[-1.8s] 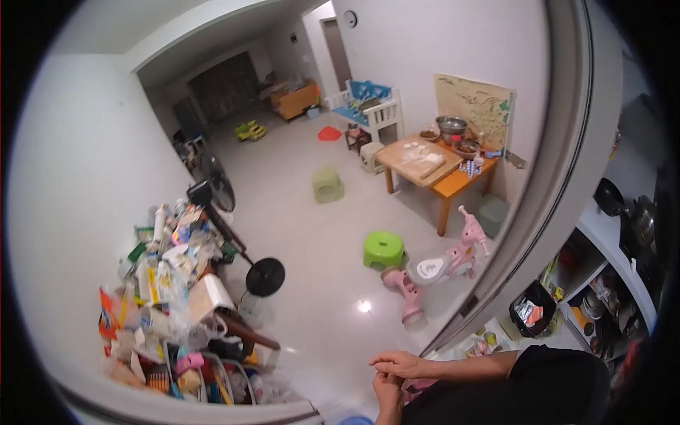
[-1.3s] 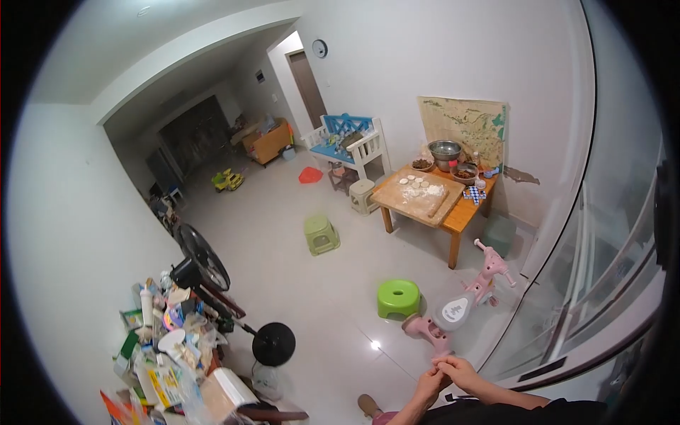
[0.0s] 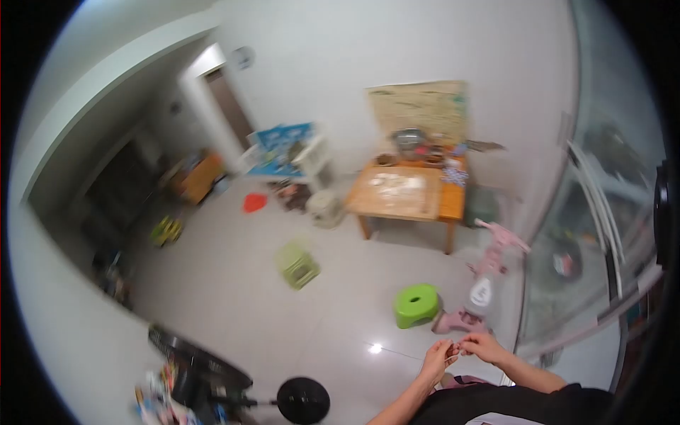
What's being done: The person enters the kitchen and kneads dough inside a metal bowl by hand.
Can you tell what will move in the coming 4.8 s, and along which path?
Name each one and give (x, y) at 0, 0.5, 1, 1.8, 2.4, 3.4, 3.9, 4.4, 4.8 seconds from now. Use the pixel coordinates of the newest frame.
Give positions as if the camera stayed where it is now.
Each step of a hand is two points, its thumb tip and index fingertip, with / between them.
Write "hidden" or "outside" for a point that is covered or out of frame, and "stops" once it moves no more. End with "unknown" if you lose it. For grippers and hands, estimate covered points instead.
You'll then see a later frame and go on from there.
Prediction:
left hand: (447, 340)/(450, 343) (535, 372)/(533, 376) (618, 354)/(616, 357) unknown
right hand: (462, 344)/(458, 344) (544, 362)/(540, 360) (629, 351)/(626, 349) unknown

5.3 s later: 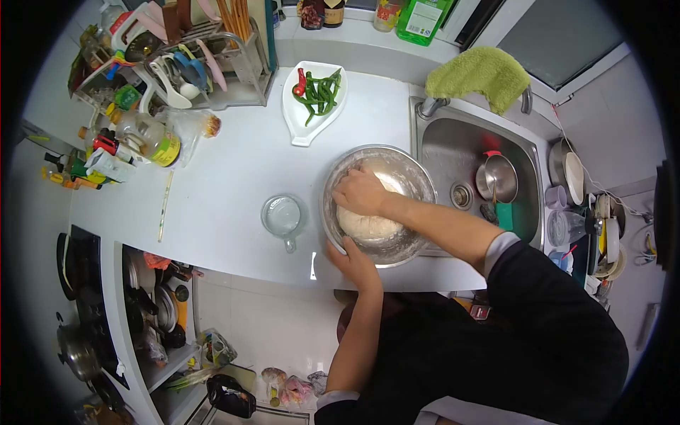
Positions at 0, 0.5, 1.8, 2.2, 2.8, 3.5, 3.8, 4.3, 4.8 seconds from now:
lump of pale dough: (372, 209) (389, 230) (378, 217) (372, 205) (368, 219) (383, 223) (363, 207) stops
left hand: (347, 237)/(331, 231) (343, 234)/(330, 228) (343, 235)/(329, 230) (346, 238)/(326, 234) (377, 255)/(379, 254) (365, 251)/(352, 240) (364, 256)/(354, 244) (367, 256)/(350, 243) (371, 253)/(353, 239)
right hand: (338, 194)/(348, 196) (383, 237)/(375, 225) (365, 214)/(363, 206) (347, 192)/(354, 194) (357, 199)/(369, 181) (353, 245)/(352, 230) (331, 217)/(334, 213) (327, 206)/(332, 203) (359, 159)/(363, 167)

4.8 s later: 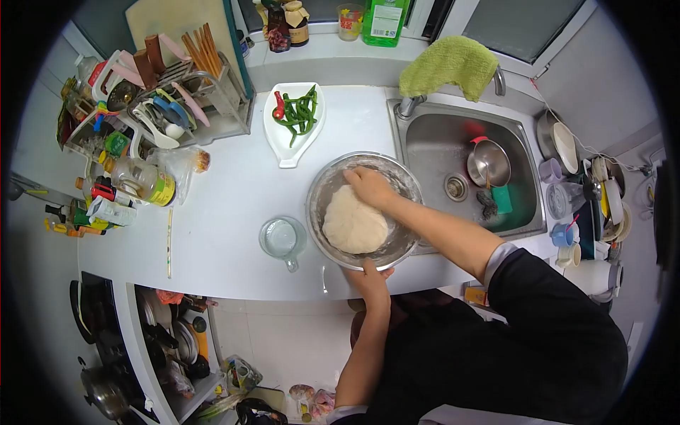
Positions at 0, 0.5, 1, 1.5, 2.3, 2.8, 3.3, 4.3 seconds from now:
lump of pale dough: (355, 220) (361, 231) (355, 221) (367, 231) (360, 210) (363, 223) (391, 228) (385, 224)
left hand: (371, 260)/(353, 249) (374, 260)/(358, 250) (374, 262)/(370, 258) (370, 262)/(353, 250) (372, 261)/(368, 255) (371, 260)/(358, 249) stops
right hand: (345, 172)/(351, 179) (348, 208)/(349, 208) (335, 192)/(342, 198) (343, 209)/(350, 206) (350, 181)/(353, 185) (323, 215)/(330, 209) (387, 234)/(380, 224) (356, 227)/(364, 213)

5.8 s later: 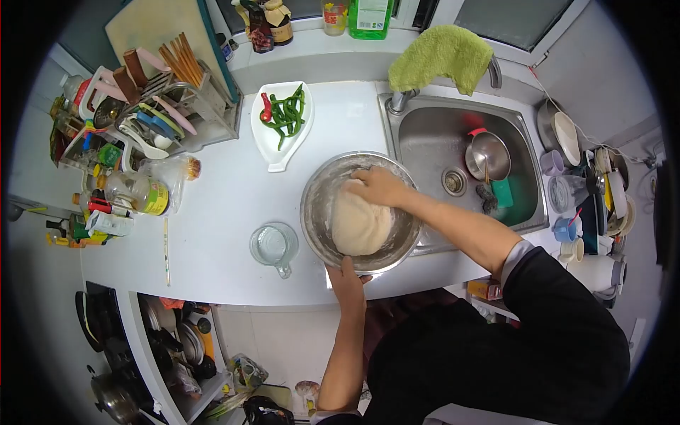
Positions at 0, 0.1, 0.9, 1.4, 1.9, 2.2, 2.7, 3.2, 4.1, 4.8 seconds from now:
lump of pale dough: (361, 218) (363, 220) (353, 216) (362, 228) (363, 225) (356, 215) (363, 225) (380, 220) (362, 214) (366, 212)
right hand: (349, 189)/(361, 172) (344, 183)/(354, 183) (329, 196)/(332, 196) (312, 209)/(334, 204) (340, 236)/(340, 229) (323, 215)/(333, 213) (329, 228)/(343, 224) (376, 244)/(368, 238) (332, 229)/(338, 227) (346, 245)/(340, 239)

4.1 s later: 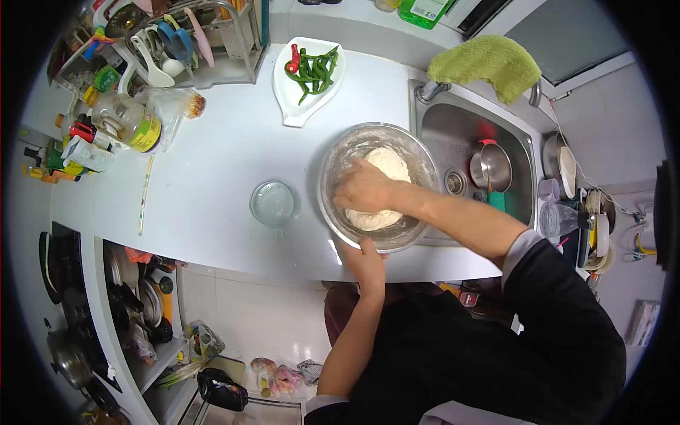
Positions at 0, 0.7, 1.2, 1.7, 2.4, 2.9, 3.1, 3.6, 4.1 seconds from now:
lump of pale dough: (378, 189) (386, 188) (384, 186) (382, 197) (384, 201) (369, 190) (370, 191) (370, 201) (384, 202)
left hand: (366, 241)/(346, 224) (367, 240)/(347, 225) (372, 239)/(348, 227) (362, 236)/(347, 225) (360, 235)/(347, 221) (365, 240)/(353, 227) (359, 239)/(336, 223) (364, 246)/(336, 235) (364, 241)/(337, 230)
right hand: (344, 199)/(349, 199) (357, 219)/(352, 211) (341, 207)/(341, 204) (368, 147)/(373, 147) (359, 217)/(353, 206) (342, 167)/(344, 168) (343, 165)/(341, 165) (332, 182)/(339, 182) (347, 197)/(361, 190)

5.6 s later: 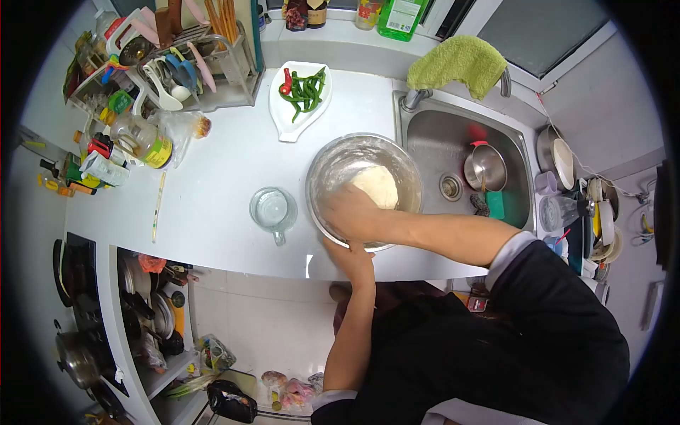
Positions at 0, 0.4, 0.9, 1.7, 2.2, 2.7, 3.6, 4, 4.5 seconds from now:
large metal mixing bowl: (364, 192) (366, 192) (365, 192) (366, 193) (366, 192) (371, 203) (380, 202) stops
lump of pale dough: (372, 194) (376, 186) (364, 187) (381, 186) (368, 183) (373, 206) (378, 202) (390, 206) (377, 197)
left hand: (354, 240)/(331, 226) (354, 238)/(330, 225) (354, 239)/(332, 229) (353, 241)/(329, 231) (354, 238)/(331, 230) (347, 234)/(324, 232) (342, 227)/(334, 222) stops
right hand: (334, 222)/(340, 220) (360, 219)/(364, 212) (329, 202)/(335, 200) (361, 221)/(366, 213) (326, 210)/(333, 206) (341, 184)/(352, 189) (337, 186)/(347, 188) (374, 204)/(372, 199) (345, 207)/(355, 205)

